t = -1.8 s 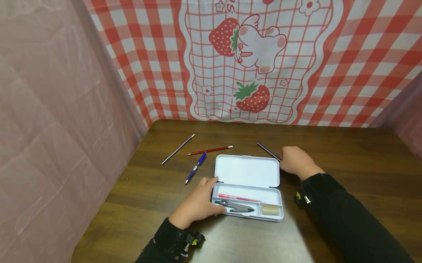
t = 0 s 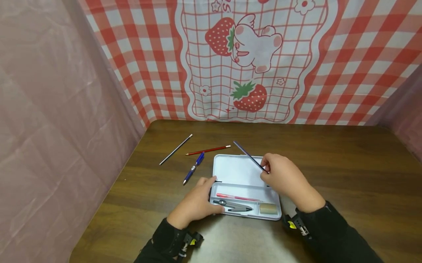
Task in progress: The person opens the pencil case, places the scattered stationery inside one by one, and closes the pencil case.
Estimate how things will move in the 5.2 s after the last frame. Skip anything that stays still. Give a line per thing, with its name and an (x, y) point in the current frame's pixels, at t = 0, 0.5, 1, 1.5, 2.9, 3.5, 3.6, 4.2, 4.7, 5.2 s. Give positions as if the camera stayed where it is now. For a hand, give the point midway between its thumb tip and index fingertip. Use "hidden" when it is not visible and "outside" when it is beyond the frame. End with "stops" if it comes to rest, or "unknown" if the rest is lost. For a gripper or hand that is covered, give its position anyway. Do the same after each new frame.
dark blue pencil: (256, 161) (245, 181) (244, 188) (245, 193) (243, 195) stops
left hand: (225, 191) (224, 191) (225, 191) (224, 191) (225, 191) (225, 191) (224, 191) (224, 191) (223, 187) (203, 166)
right hand: (266, 171) (255, 185) (255, 192) (255, 196) (256, 195) (272, 189) (271, 191) (273, 201) stops

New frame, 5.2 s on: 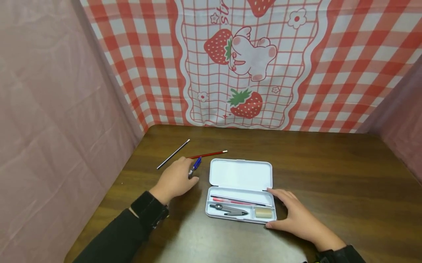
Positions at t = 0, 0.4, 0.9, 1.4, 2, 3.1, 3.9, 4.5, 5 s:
blue ballpoint pen: (192, 171) (191, 171) (195, 173) (195, 167) (209, 167) (241, 199) stops
left hand: (200, 170) (194, 173) (193, 177) (194, 170) (210, 171) (239, 199) (238, 200) (229, 171) (194, 151)

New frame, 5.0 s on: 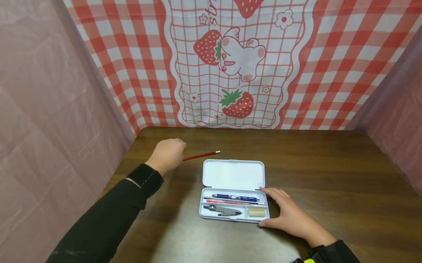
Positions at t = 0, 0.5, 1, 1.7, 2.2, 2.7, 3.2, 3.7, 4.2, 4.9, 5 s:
dark blue pencil: (165, 156) (165, 156) (165, 156) (165, 157) (169, 157) (179, 151) (189, 141) (201, 144) (210, 148) (239, 179) (240, 184)
left hand: (187, 152) (164, 156) (163, 163) (164, 162) (166, 164) (177, 162) (187, 154) (197, 158) (204, 162) (226, 185) (225, 189)

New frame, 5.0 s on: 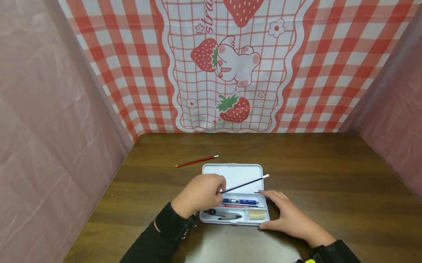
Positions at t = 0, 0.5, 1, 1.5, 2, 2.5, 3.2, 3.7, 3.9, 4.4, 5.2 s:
dark blue pencil: (239, 186) (234, 203) (234, 204) (235, 202) stops
left hand: (225, 192) (220, 204) (222, 204) (222, 202) (221, 200) (216, 190) (206, 170) (198, 159) (199, 158) (202, 158) (201, 160)

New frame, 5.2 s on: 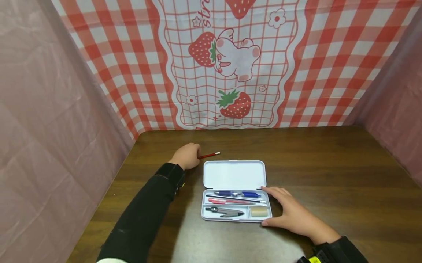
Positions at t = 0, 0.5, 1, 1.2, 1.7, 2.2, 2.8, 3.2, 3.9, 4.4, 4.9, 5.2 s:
red pencil: (199, 157) (202, 157) (202, 158) (202, 159) (203, 155) (211, 154) (210, 163) (217, 169) (234, 191) (239, 203) (238, 203) (235, 203)
left hand: (202, 157) (206, 158) (205, 160) (205, 159) (205, 156) (215, 155) (214, 164) (222, 171) (236, 191) (242, 202) (241, 203) (237, 198)

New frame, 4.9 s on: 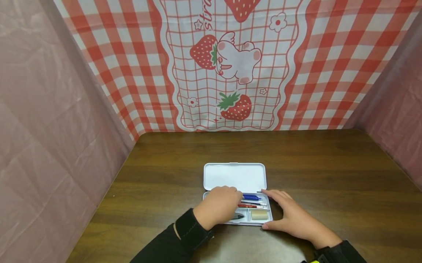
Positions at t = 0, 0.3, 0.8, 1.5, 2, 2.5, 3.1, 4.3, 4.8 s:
white hinged pencil case: (236, 193) (236, 193) (236, 193) (236, 193) (236, 193) (236, 193) (237, 194) (239, 204) (240, 207)
left hand: (242, 205) (238, 201) (224, 177) (213, 159) (214, 161) (219, 164) (222, 166) (235, 192) (242, 200)

